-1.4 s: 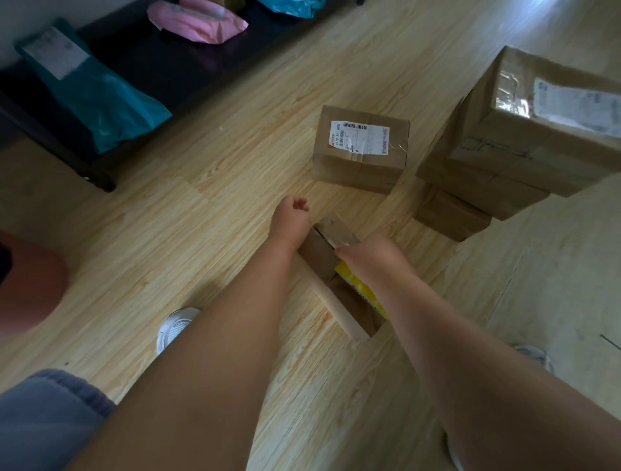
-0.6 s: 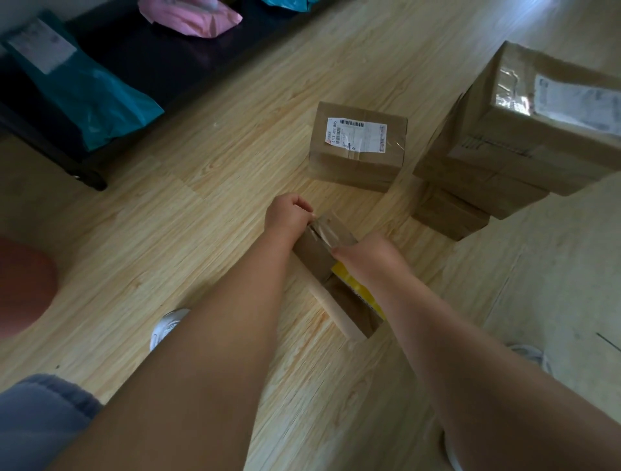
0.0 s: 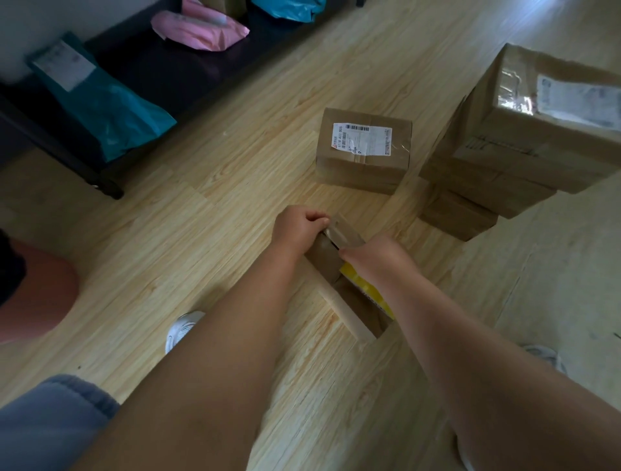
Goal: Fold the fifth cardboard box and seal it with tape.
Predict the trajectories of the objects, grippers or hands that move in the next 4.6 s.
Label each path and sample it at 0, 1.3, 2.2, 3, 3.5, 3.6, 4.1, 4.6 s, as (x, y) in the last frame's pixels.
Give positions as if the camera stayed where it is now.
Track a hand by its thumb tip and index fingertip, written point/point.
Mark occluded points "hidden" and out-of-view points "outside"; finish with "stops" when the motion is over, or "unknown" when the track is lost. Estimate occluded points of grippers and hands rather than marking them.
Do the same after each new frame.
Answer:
small cardboard box: (340, 277) (347, 283) (353, 280) (358, 283) stops
yellow tape roll: (365, 287) (378, 282) (427, 327) (417, 340) (414, 336) (411, 337) stops
left hand: (326, 219)/(329, 216) (330, 223)/(342, 214) (334, 226)/(338, 216) (334, 227)/(337, 219) (361, 256)/(364, 235) (357, 257)/(358, 235) (378, 260)/(358, 234) (380, 268)/(370, 247)
right hand: (345, 249)/(358, 261) (366, 258)/(377, 291) (409, 291)/(450, 332) (405, 308)/(436, 342) (401, 306)/(426, 329) (399, 306)/(425, 329) (404, 302)/(420, 332) (404, 303)/(418, 333)

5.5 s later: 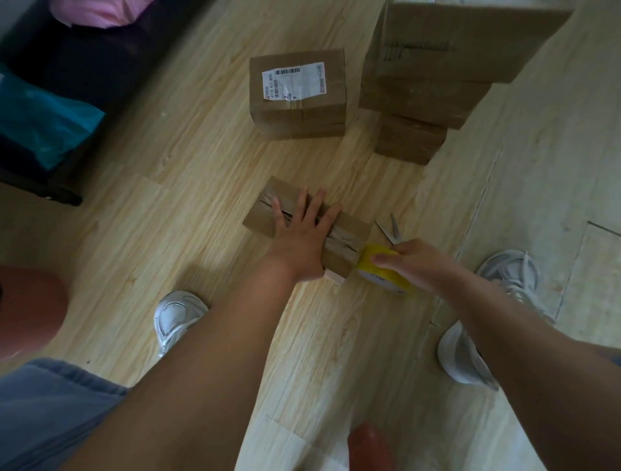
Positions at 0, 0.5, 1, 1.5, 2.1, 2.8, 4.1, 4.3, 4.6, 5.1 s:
small cardboard box: (308, 226) (308, 226) (291, 245) (298, 262) (331, 231) (301, 235) (274, 235) (302, 235) (312, 236) (312, 233)
yellow tape roll: (383, 269) (382, 271) (372, 243) (402, 267) (420, 238) (374, 245) (351, 253) (364, 229) (401, 248) (412, 245)
left hand: (326, 263)/(337, 201) (338, 268)/(362, 208) (302, 274)/(304, 187) (293, 283)/(287, 189) (325, 265)/(310, 179) (281, 209)/(260, 192) (293, 257)/(304, 179) (312, 260)/(305, 168) (316, 264)/(305, 173) (291, 260)/(267, 174)
right hand: (369, 257)/(385, 273) (357, 260)/(378, 276) (361, 225)/(376, 238) (382, 234)/(418, 259) (388, 212)/(414, 210) (339, 221)/(374, 206) (341, 248)/(358, 255) (349, 201)/(383, 222) (361, 223)/(411, 233) (384, 216)/(429, 236)

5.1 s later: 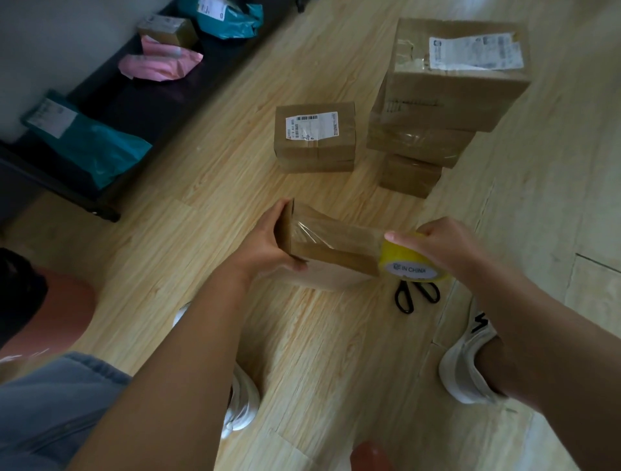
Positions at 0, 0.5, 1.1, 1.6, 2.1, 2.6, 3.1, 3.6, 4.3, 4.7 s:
small cardboard box: (325, 247) (333, 248) (330, 252) (322, 256) (321, 256) (325, 253) (326, 251) (320, 249) (299, 244) (323, 247)
yellow tape roll: (410, 258) (394, 249) (378, 259) (365, 260) (385, 252) (399, 254) (399, 258) (395, 260) (370, 250) (390, 244)
left hand: (306, 269)/(289, 197) (297, 281)/(286, 212) (291, 230)/(276, 220) (297, 253)/(300, 251) (324, 271)/(301, 242) (324, 268)/(302, 241) (341, 269)/(303, 240) (349, 277)/(348, 230) (320, 276)/(318, 206) (323, 273)/(316, 196)
right hand: (386, 233)/(426, 251) (371, 230)/(409, 240) (363, 237)/(393, 241) (356, 237)/(373, 240) (357, 241)/(397, 249) (376, 243)/(415, 251) (373, 245)/(407, 251) (371, 247)/(397, 255) (353, 224)/(373, 251) (360, 213)/(404, 232)

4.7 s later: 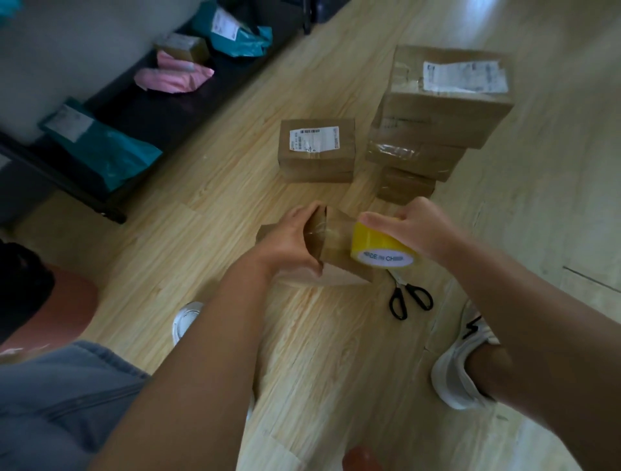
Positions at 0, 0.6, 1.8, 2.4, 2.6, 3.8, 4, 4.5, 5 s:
small cardboard box: (322, 249) (318, 259) (319, 248) (319, 247) (314, 252) (310, 254) (307, 255) (310, 263) (313, 274)
yellow tape roll: (384, 245) (422, 256) (375, 241) (379, 232) (376, 231) (358, 219) stops
black-handled scissors: (402, 286) (402, 286) (402, 286) (402, 286) (402, 286) (406, 272) (415, 263) (386, 273) (364, 254)
left hand: (321, 273)/(317, 201) (310, 277)/(303, 209) (349, 225)/(338, 198) (343, 227)/(334, 209) (334, 231)/(318, 217) (325, 230)/(306, 224) (320, 231)/(300, 224) (316, 231)/(294, 229) (320, 233)/(301, 227)
right hand: (357, 215)/(397, 236) (382, 240)/(431, 251) (358, 236)/(389, 227) (357, 237)/(384, 245) (380, 222)/(384, 228) (391, 287)/(395, 295) (399, 277)/(396, 283) (379, 276)/(391, 303) (356, 259)/(375, 278)

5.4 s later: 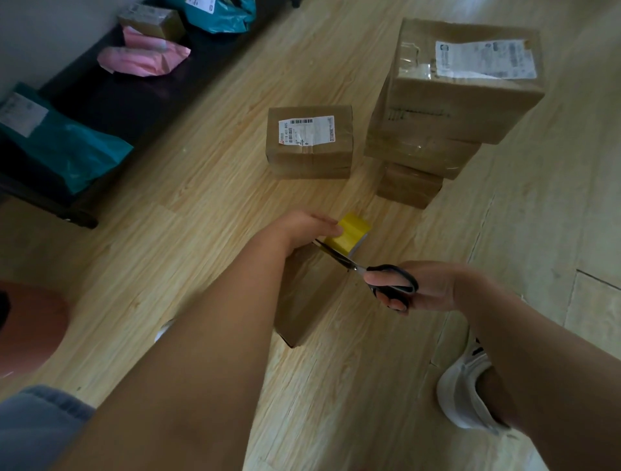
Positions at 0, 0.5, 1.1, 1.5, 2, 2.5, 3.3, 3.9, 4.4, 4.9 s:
yellow tape roll: (347, 233) (340, 222) (336, 218) (340, 227) (380, 235) (387, 225) (388, 219) (390, 224) (385, 237) (383, 227)
black-handled scissors: (369, 273) (366, 279) (408, 281) (409, 295) stops
left hand: (344, 230)/(340, 223) (339, 224)/(337, 213) (335, 222)/(333, 210) (336, 223)/(339, 212) (352, 216)/(355, 174) (353, 210)/(348, 190) (348, 196)/(351, 186) (359, 210)/(350, 196) (354, 220)/(350, 219) (354, 211)/(343, 198)
right hand: (360, 280)/(375, 294) (360, 287)/(382, 309) (408, 294)/(422, 301) (398, 262)/(399, 247) (374, 244)/(378, 226) (377, 235)/(383, 221) (377, 239)/(382, 222) (385, 249)/(385, 233) (384, 255)/(383, 241) (383, 251)/(382, 238)

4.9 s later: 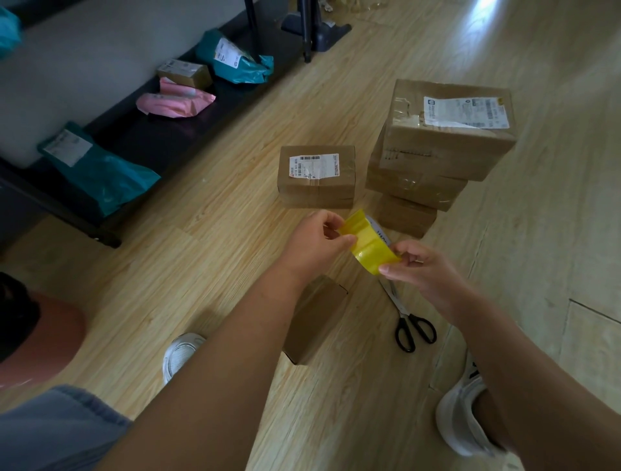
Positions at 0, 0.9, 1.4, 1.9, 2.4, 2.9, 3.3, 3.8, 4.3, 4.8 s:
small cardboard box: (313, 318) (313, 318) (313, 318) (313, 318) (313, 318) (313, 318) (313, 318) (313, 318) (313, 318) (303, 307)
yellow tape roll: (372, 243) (367, 250) (371, 246) (367, 241) (369, 242) (365, 250) (364, 259) (391, 266) (403, 296) (399, 307)
left hand: (353, 236)/(344, 224) (351, 243)/(342, 244) (352, 242)/(344, 236) (344, 228)/(340, 223) (339, 229)/(339, 237) (342, 220)/(346, 223) (345, 234)/(348, 233) (328, 229)/(343, 225) (306, 243)/(315, 232) (338, 320)/(283, 255)
right hand: (379, 271)/(379, 260) (375, 275)/(375, 266) (376, 275)/(377, 263) (373, 269)/(373, 257) (372, 272)/(377, 259) (364, 274)/(373, 277) (362, 267)/(364, 275) (384, 279)/(395, 284) (399, 312)/(398, 305) (365, 262)/(357, 260)

